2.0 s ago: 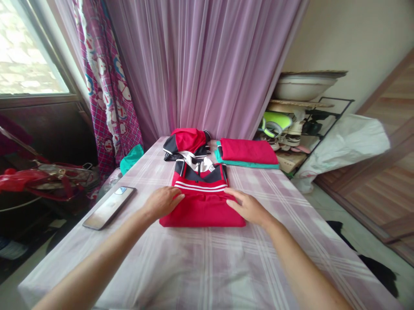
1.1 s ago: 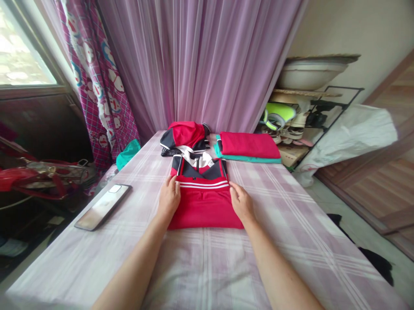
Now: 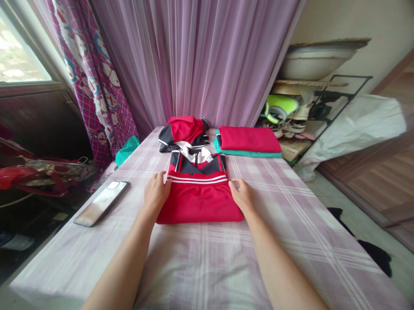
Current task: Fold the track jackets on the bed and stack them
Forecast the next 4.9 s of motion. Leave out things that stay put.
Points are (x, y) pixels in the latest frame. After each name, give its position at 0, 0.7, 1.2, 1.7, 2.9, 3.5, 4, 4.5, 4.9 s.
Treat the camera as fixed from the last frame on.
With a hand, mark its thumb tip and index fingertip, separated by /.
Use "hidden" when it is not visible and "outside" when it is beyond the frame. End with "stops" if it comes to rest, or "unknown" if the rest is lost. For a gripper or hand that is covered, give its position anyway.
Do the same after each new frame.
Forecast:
left hand: (170, 179)/(168, 174) (190, 188)/(189, 176) (192, 188)/(188, 176) (191, 187)/(188, 176) (170, 182)/(167, 185) (169, 179)/(166, 178) (187, 189)/(182, 177) (174, 206)/(173, 194) (171, 221)/(173, 202)
right hand: (231, 182)/(230, 180) (214, 191)/(214, 181) (197, 201)/(197, 188) (217, 206)/(213, 194) (219, 205)/(214, 196) (219, 205)/(214, 196) (218, 205)/(214, 195) (232, 217)/(226, 195) (231, 209)/(229, 196)

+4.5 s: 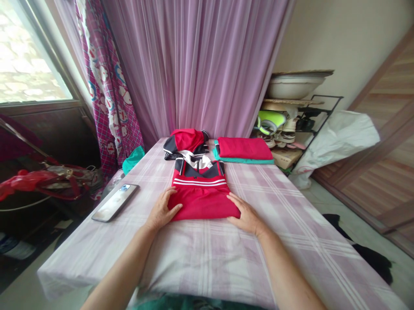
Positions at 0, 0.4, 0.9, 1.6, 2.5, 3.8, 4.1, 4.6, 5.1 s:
left hand: (180, 203)/(179, 194) (177, 218)/(178, 201) (164, 195)/(162, 192) (180, 174)/(173, 166) (192, 173)/(191, 168) (169, 189)/(170, 189) (171, 189)/(171, 193) (170, 189)/(170, 191) (164, 187)/(169, 192)
right hand: (231, 216)/(225, 196) (230, 208)/(228, 196) (232, 195)/(231, 191) (217, 175)/(223, 170) (199, 175)/(202, 170) (227, 192)/(228, 194) (225, 192)/(228, 194) (223, 193)/(225, 193) (235, 193)/(228, 190)

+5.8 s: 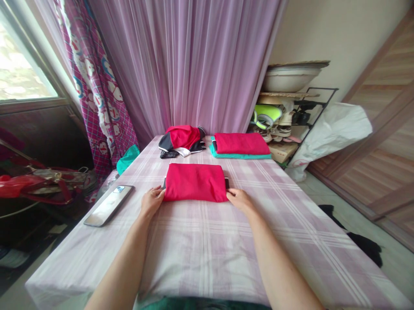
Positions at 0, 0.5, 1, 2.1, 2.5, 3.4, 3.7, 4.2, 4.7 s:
left hand: (164, 190)/(167, 192) (165, 192)/(167, 193) (165, 194)/(167, 195) (164, 188)/(166, 193) (166, 189)/(166, 195) (187, 174)/(186, 168) (186, 174)/(184, 169) stops
right hand: (226, 194)/(223, 194) (227, 193)/(224, 193) (225, 194)/(223, 194) (227, 188)/(226, 197) (229, 190)/(229, 195) (189, 167)/(191, 161) (199, 174)/(201, 169) (206, 178)/(206, 170) (205, 178)/(206, 171)

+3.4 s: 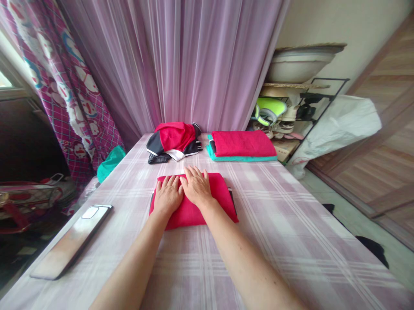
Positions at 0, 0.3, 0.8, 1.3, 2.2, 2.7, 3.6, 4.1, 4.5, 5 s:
left hand: (181, 185)/(179, 177) (180, 185)/(177, 177) (179, 186)/(175, 177) (179, 187)/(174, 177) (180, 186)/(175, 177) (181, 187)/(177, 177) (196, 191)/(194, 183) (194, 191)/(194, 183) (178, 186)/(177, 178) (178, 186)/(176, 177)
right hand: (184, 178)/(185, 168) (196, 184)/(198, 176) (204, 189)/(205, 179) (203, 189)/(204, 179) (204, 189)/(204, 179) (205, 189)/(204, 179) (203, 190)/(201, 179) (200, 194)/(196, 184) (207, 187)/(207, 178) (207, 187)/(207, 178)

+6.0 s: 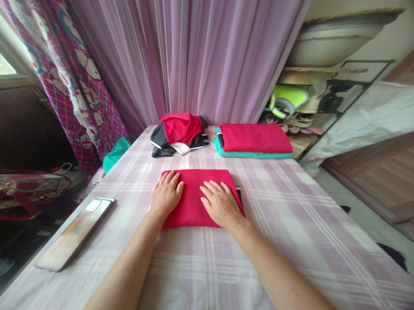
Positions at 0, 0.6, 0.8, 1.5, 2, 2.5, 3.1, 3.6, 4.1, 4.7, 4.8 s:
red track jacket with navy and white trim: (197, 198) (197, 198) (196, 198) (202, 180) (254, 118) (255, 132) stops
red track jacket with navy and white trim: (179, 131) (179, 131) (179, 131) (179, 131) (179, 131) (179, 131) (179, 131) (179, 131) (181, 130) (184, 150) (184, 152)
left hand: (181, 182)/(180, 174) (159, 198)/(155, 194) (159, 199)/(157, 199) (181, 173)/(179, 166) (226, 124)/(221, 120) (198, 161)/(197, 160) (186, 160)/(186, 154) (183, 154)/(183, 155) (182, 151)/(183, 152) (195, 192)/(196, 196) (195, 196)/(196, 200)
right hand: (203, 197)/(199, 187) (238, 201)/(240, 196) (234, 202)/(235, 197) (229, 179)/(225, 169) (283, 118)/(299, 107) (238, 157)/(238, 150) (233, 164)/(228, 164) stops

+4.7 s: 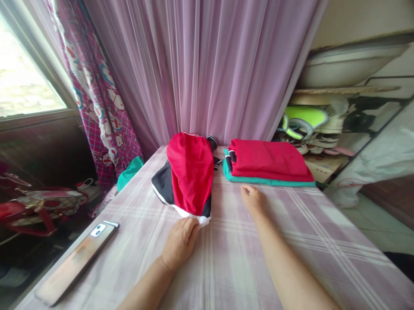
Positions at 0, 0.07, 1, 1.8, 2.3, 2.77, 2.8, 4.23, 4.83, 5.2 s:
red track jacket with navy and white trim: (189, 177) (188, 179) (185, 208) (193, 203) (203, 195) (228, 200) (229, 199) (203, 216) (202, 220) (196, 220)
left hand: (198, 225)/(199, 229) (198, 231)/(199, 235) (206, 275)/(212, 276) (164, 239)/(166, 224) (167, 239)/(164, 222) (184, 212)/(182, 193) (184, 209)/(183, 190) (155, 162)/(155, 158) (166, 222)/(170, 217) (167, 223)/(170, 218)
right hand: (243, 189)/(238, 188) (243, 190)/(238, 189) (227, 263)/(225, 247) (211, 252)/(212, 236) (255, 222)/(250, 218) (298, 236)/(291, 232) (296, 238)/(290, 236) (307, 174)/(312, 164) (239, 251)/(230, 244) (232, 259)/(232, 259)

